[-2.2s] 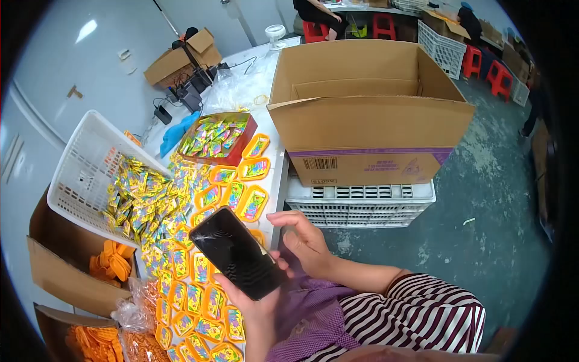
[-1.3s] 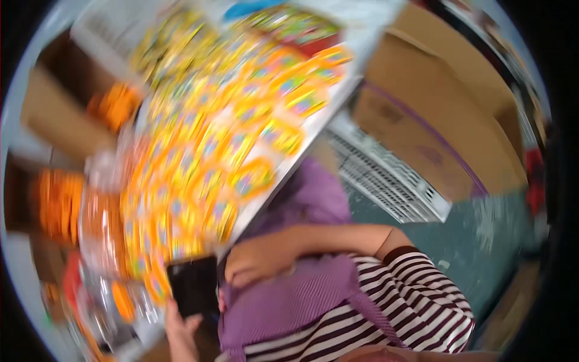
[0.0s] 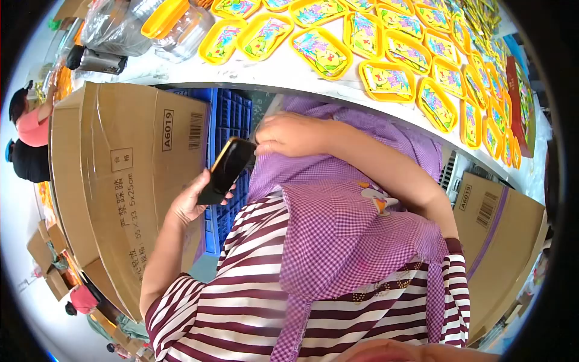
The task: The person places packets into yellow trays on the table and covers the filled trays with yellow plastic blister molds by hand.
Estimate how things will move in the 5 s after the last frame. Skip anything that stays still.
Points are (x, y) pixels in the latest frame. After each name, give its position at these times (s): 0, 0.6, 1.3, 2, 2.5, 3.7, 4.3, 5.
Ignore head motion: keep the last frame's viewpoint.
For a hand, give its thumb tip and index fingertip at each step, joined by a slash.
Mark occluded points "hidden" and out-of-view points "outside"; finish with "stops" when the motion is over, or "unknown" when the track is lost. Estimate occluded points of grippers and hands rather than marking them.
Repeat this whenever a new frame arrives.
left hand: (205, 168)/(227, 172) (228, 190)/(232, 169) (264, 158)/(254, 132) (252, 163)/(256, 150) (259, 137)/(263, 124) (274, 142)/(266, 140) (271, 71)/(265, 63) (313, 65)/(307, 60)
right hand: (262, 156)/(266, 150) (260, 151)/(266, 148) (250, 155)/(258, 145) (252, 153)/(267, 146) (254, 159)/(258, 148) (511, 74)/(514, 65) unknown

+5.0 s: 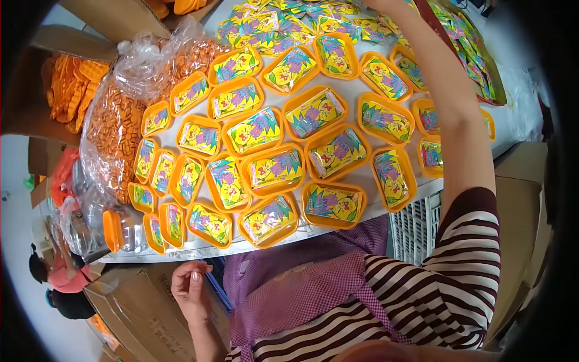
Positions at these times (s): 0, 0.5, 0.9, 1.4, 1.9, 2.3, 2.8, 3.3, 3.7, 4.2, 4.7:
bunch of yellow packets: hidden hidden hidden (217, 130) (266, 126) (224, 146) (214, 166) (293, 144) (316, 151) (303, 154) (296, 156)
yellow cartoon packet: hidden hidden hidden hidden (335, 97) (425, 55) (400, 59) (408, 60) (416, 73) stops
yellow cartoon packet: hidden hidden hidden hidden hidden hidden hidden hidden (384, 189) (482, 88) (455, 86)

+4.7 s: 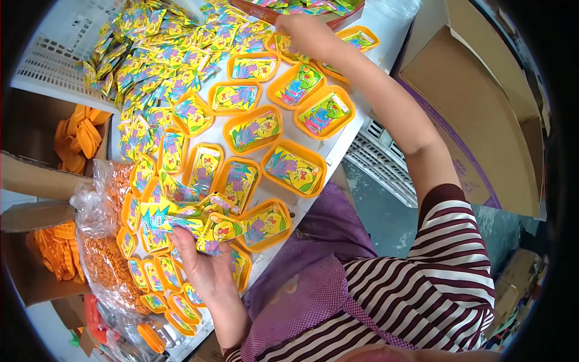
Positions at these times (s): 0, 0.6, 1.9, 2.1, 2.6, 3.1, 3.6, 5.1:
bunch of yellow packets: (190, 220) (191, 220) (243, 197) (234, 208) (221, 214) (214, 222) (243, 215) (234, 199)
yellow cartoon packet: hidden hidden (243, 98) (309, 61) (298, 64) (287, 87) (284, 88) (289, 83)
left hand: (174, 231)/(176, 213) (176, 233)/(178, 213) (223, 196)/(232, 187) (212, 208)/(217, 198) (202, 218)/(206, 208) (192, 227)/(192, 209) (218, 217)/(222, 202) (209, 202)/(205, 183)
right hand: (291, 35)/(281, 24) (282, 36)/(269, 27) (255, 81)/(254, 91) (311, 50)/(312, 56) (303, 53)/(306, 54) (286, 73)/(278, 76) (292, 85)/(287, 78) (339, 95)/(339, 85)

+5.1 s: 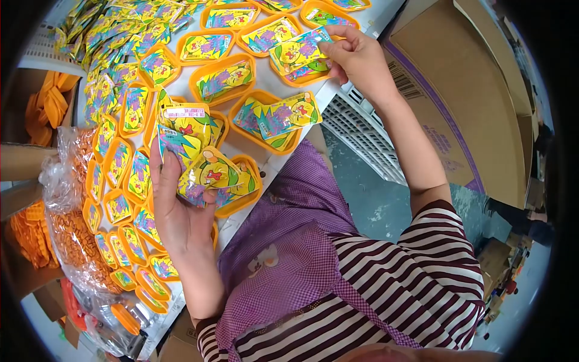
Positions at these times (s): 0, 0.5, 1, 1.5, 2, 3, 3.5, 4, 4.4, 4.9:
bunch of yellow packets: (194, 152) (193, 155) (177, 175) (156, 212) (144, 215) (198, 176) (261, 161) (206, 186) (194, 195) (134, 218)
yellow cartoon packet: (300, 50) (308, 54) (290, 61) (302, 57) stops
yellow cartoon packet: (289, 114) (289, 114) (289, 114) (297, 80) outside (323, 20) (328, 21) stops
yellow cartoon packet: hidden hidden hidden hidden hidden hidden (230, 79) outside outside outside
left hand: (164, 155)/(163, 135) (164, 158)/(162, 138) (145, 187)/(142, 161) (128, 220)/(125, 197) (125, 224)/(119, 205) (176, 180)/(169, 158) (242, 160)/(236, 145) (177, 182)/(170, 167) (166, 195)/(159, 183) (110, 227)/(109, 209)
right hand: (323, 44)/(324, 37) (334, 44)/(327, 44) (322, 69)/(298, 62) (302, 84)/(304, 74) (362, 2)/outside (328, 22)/(325, 12) (251, 68)/(258, 79) outside outside outside

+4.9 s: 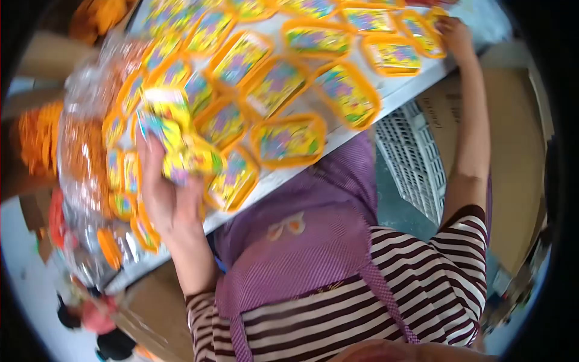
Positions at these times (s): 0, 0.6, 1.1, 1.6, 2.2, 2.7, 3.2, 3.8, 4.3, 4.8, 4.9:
bunch of yellow packets: (176, 136) (212, 155) (174, 154) (192, 124) (118, 215) (124, 248) (135, 275) (142, 262) (144, 275) (145, 280) (144, 282)
yellow cartoon packet: hidden hidden hidden hidden hidden (95, 225) (154, 224) (154, 218) stops
yellow cartoon packet: hidden hidden hidden hidden hidden hidden hidden (124, 269) (115, 244) (140, 263) (129, 252)
left hand: (144, 137)/(149, 118) (200, 156)/(181, 127) (147, 167)/(160, 134) (183, 138)/(180, 106) (119, 219)/(116, 202) (119, 257)/(119, 242) (132, 287)/(128, 275) (134, 269)/(134, 255) (136, 283)/(135, 270) (138, 291)/(135, 276) (138, 293)/(135, 278)
right hand: (439, 23)/(441, 17) (224, 173)/(221, 110) (179, 162)/(169, 130) (201, 129)/(193, 99) (100, 213)/(98, 198) (82, 234)/(84, 237) (141, 233)/(139, 233) (130, 259)/(125, 250) (106, 236)/(108, 234) (140, 251)/(139, 254) (141, 252)/(138, 257)

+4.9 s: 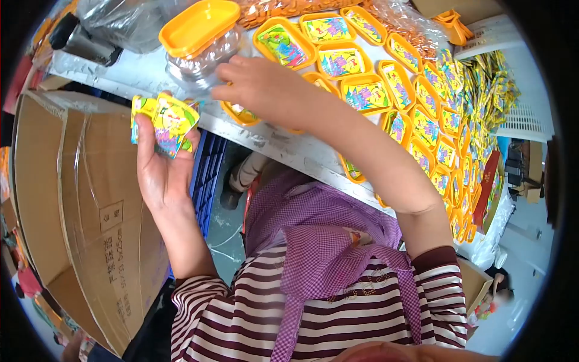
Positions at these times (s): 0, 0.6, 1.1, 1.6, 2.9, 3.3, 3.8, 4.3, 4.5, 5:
bunch of yellow packets: (166, 121) (250, 111) (234, 113) (224, 119) (407, 115) (494, 219) hidden hidden hidden hidden
yellow cartoon packet: hidden (229, 84) (321, 29) (287, 41) hidden (324, 53) stops
left hand: (136, 121)/(155, 98) (231, 93)/(232, 71) (227, 96)/(222, 71) (216, 103)/(208, 78) (374, 148)/(357, 77) (434, 174)/(414, 93) (447, 180)/(439, 110) (412, 146)/(417, 95) (397, 144)/(406, 99) (382, 218)/(405, 207)
right hand: (241, 98)/(225, 93) (251, 76)/(252, 75) (319, 16)/(325, 21) (297, 39)/(297, 33) (434, 149)/(410, 142) (497, 224)/(496, 216) (494, 234)/(492, 227) (475, 235)/(482, 229) (448, 233)/(459, 224) (434, 231)/(447, 213)

